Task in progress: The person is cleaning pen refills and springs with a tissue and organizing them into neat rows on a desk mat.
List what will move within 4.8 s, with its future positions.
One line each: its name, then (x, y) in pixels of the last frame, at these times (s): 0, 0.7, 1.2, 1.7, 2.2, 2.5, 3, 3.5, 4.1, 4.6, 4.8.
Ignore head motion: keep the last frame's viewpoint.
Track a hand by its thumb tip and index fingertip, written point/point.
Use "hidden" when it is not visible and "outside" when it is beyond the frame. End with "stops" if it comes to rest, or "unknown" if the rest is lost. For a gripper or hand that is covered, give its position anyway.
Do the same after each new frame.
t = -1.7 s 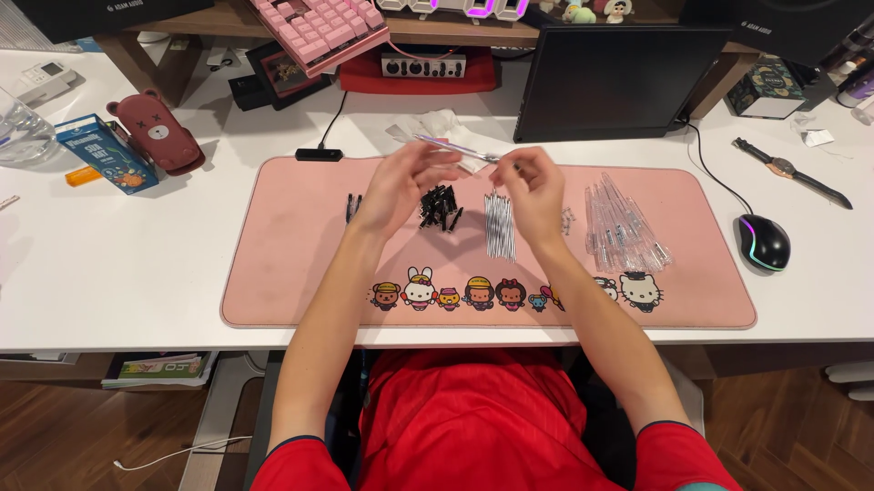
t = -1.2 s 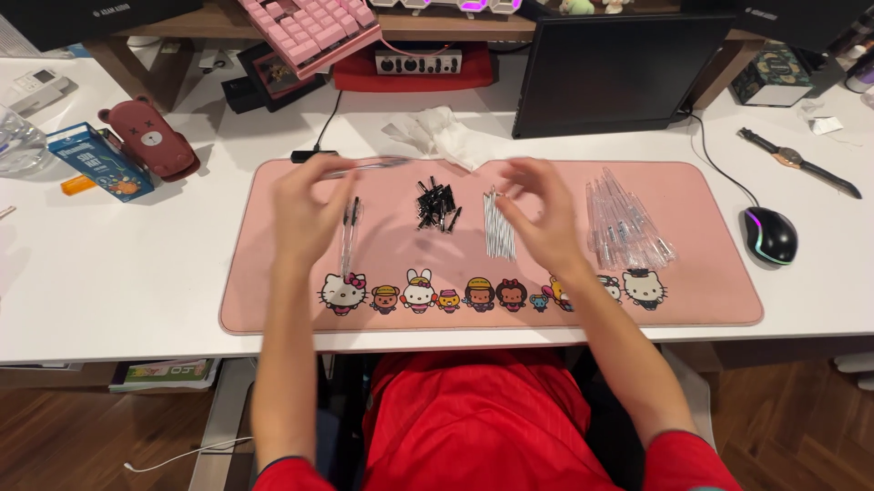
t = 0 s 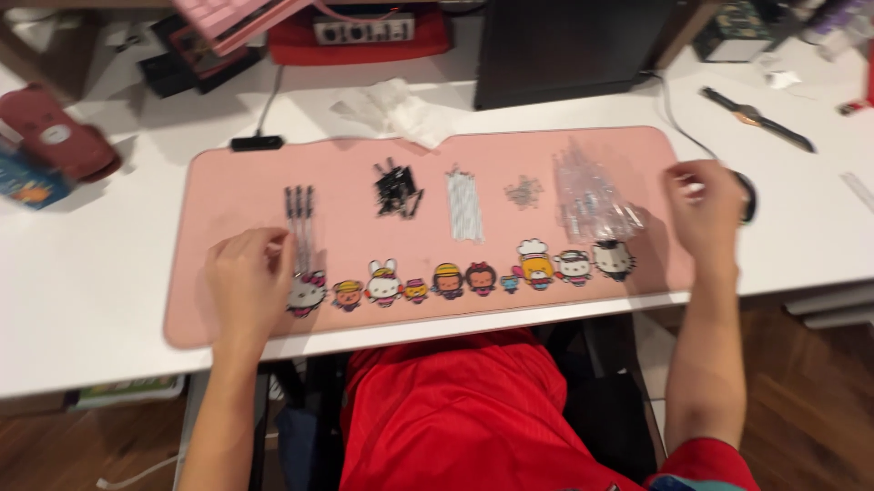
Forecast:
clear pen barrel: hidden (612, 205) (586, 149) (405, 124) (371, 136) (378, 122) (415, 126) (445, 123) (454, 131) (452, 127) (443, 137)
white tissue: (417, 120) (417, 120) (417, 120) (417, 120) (401, 113) (422, 105) (430, 134) (444, 142) (457, 124) (441, 139) (460, 117)
left hand: (287, 238)/(287, 239) (290, 231)/(292, 242) (358, 214)/(355, 204) (415, 139)/(418, 141) (363, 137)/(375, 142) (373, 142)/(382, 141) (408, 147)/(413, 151) (431, 156)/(430, 148) (430, 156)/(431, 166) (433, 161)/(420, 151) (433, 161)/(419, 152)
right hand: (670, 175)/(669, 173) (620, 194)/(630, 205) (598, 159)/(598, 157) (417, 152)/(422, 152) (414, 142)/(422, 133) (441, 109)/(447, 109) (430, 150)/(420, 126) (441, 129)/(432, 117) (468, 103)/(463, 94) (441, 124)/(437, 113) (476, 101)/(472, 86)

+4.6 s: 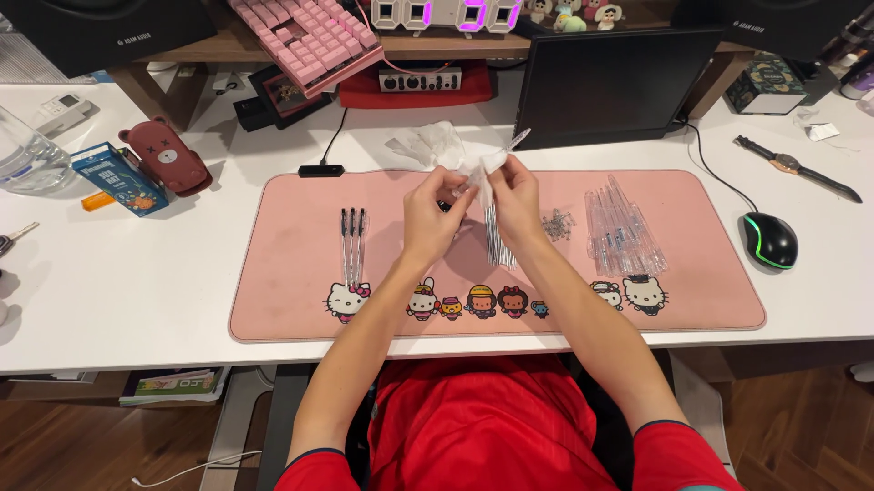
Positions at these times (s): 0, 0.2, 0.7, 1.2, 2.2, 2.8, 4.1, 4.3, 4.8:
clear pen barrel: (494, 164) (485, 172) (486, 173) (464, 174) (462, 203) (485, 163) (483, 165) (487, 183) (485, 184)
white tissue: (483, 173) (502, 156) (505, 155) (506, 155) (477, 171) (482, 171) (489, 168) (510, 156) (506, 157)
left hand: (476, 191)/(465, 183) (476, 192)/(464, 184) (474, 186)/(467, 187) (471, 181)/(466, 168) (467, 184)/(452, 184) (469, 190)/(469, 188) (471, 191)/(469, 190) (478, 197)/(478, 195) (479, 199)/(479, 198)
right hand: (484, 161)/(482, 151) (517, 142)/(514, 130) (512, 146)/(511, 137) (520, 147)/(512, 143) (471, 172)/(471, 160) (482, 163)/(481, 156) (484, 165)/(486, 154) (513, 148)/(514, 137) (509, 149)/(511, 138)

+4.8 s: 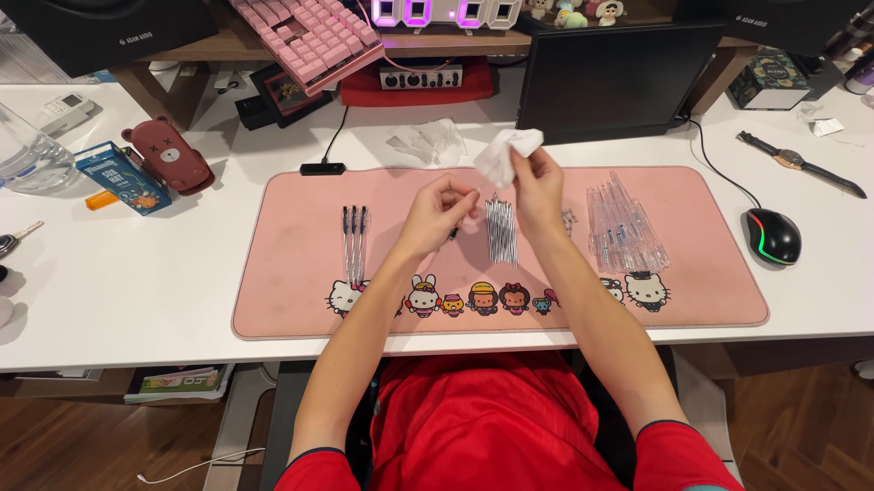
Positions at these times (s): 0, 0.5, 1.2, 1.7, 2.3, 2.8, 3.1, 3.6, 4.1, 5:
clear pen barrel: (485, 181) (482, 181) (471, 182) (448, 170) (452, 205) (452, 224) (461, 191) (425, 164) (434, 189) (431, 187)
white tissue: (505, 154) (494, 161) (494, 160) (507, 151) (475, 169) (500, 159) (504, 156) (511, 151) (477, 158) (475, 160)
left hand: (479, 197)/(479, 196) (474, 196)/(472, 193) (478, 187)/(473, 172) (417, 154)/(432, 158) (464, 180)/(451, 184) (476, 194)/(470, 192) (476, 195)/(468, 176) (402, 148)/(413, 147) (433, 160)/(440, 150) (431, 163)/(431, 150)
right hand: (509, 146)/(510, 135) (500, 153)/(501, 139) (498, 153)/(500, 139) (520, 146)/(519, 132) (477, 167)/(473, 155) (503, 151)/(504, 139) (508, 145)/(511, 132) (515, 145)/(516, 138) (481, 157)/(472, 145) (546, 214)/(548, 212)

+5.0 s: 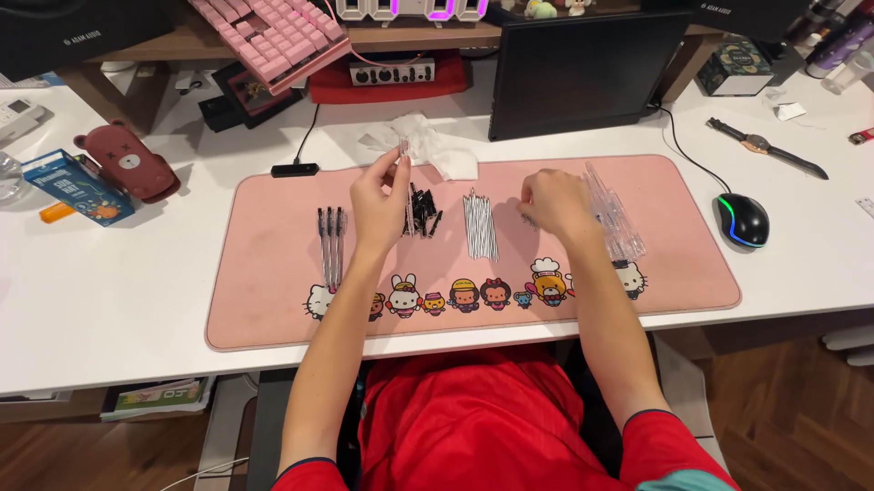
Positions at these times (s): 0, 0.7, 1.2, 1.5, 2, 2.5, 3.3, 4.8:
clear pen barrel: (407, 185) (412, 191) (418, 190) (428, 212) (433, 226) (436, 224) (439, 219) (460, 174)
small metal pen tip: hidden hidden hidden (467, 181) (475, 178) (473, 181) (469, 182) (496, 154)
left hand: (405, 161)/(405, 148) (413, 164)/(411, 150) (416, 167)/(420, 156) (445, 194)/(458, 192) (451, 193)/(465, 201) (452, 192)/(467, 203) (454, 194)/(469, 203) (407, 155)/(451, 176)
right hand: (524, 207)/(526, 205) (523, 208)/(527, 205) (501, 194)/(505, 191) (473, 185)/(474, 179) (483, 165)/(481, 161) (478, 168)/(478, 163) (472, 174)/(472, 170) (498, 159)/(496, 144)

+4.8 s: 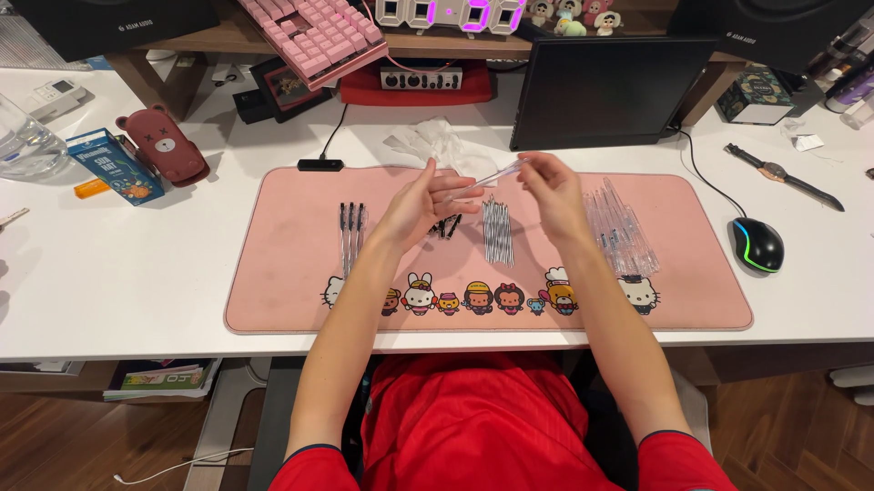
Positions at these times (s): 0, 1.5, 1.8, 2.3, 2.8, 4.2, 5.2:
clear pen barrel: (483, 180) (436, 215) (398, 210) (393, 217) hidden hidden (392, 223)
white tissue: (474, 155) (474, 155) (474, 155) (474, 155) (474, 155) (465, 151) (472, 176)
small metal pen tip: (520, 164) (453, 191) (396, 177) (392, 197) hidden hidden (394, 195)
thin white pen refill: hidden hidden hidden hidden hidden (429, 157) (463, 159)
left hand: (434, 158)/(475, 181) (454, 212)/(452, 211) (406, 207)/(391, 207) (398, 215)/(380, 211) (406, 193)/(390, 203) (433, 179)/(446, 184) (461, 174)/(468, 184)
right hand: (521, 168)/(520, 154) (498, 187)/(491, 176) (504, 185)/(496, 177) (515, 215)/(518, 219) (521, 223)/(527, 223) (457, 165)/(463, 159) (476, 170)/(468, 158)

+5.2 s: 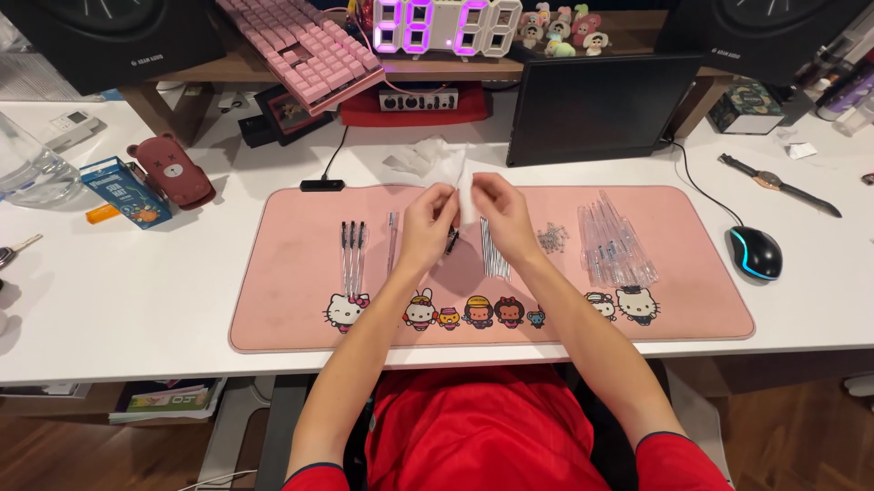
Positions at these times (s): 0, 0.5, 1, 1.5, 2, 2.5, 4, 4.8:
white tissue: (467, 194) (473, 191) (479, 187) (475, 191) (477, 190) (493, 182) (486, 201) (471, 189)
thin white pen refill: (459, 177) (479, 190) (493, 176) (491, 172) (493, 173) (498, 183) (473, 193) (472, 195)
left hand: (457, 192)/(465, 202) (472, 204)/(479, 206) (475, 207)/(475, 208) (468, 204)/(471, 205) (469, 205)/(473, 206) (480, 212)/(481, 218) (468, 201)/(478, 190) (474, 204)/(477, 214)
right hand: (472, 188)/(464, 176) (481, 186)/(473, 186) (488, 181)/(483, 190) (480, 188)/(478, 196) (483, 186)/(478, 195) (506, 169)/(498, 176) (493, 179)/(482, 179) (475, 192)/(470, 193)

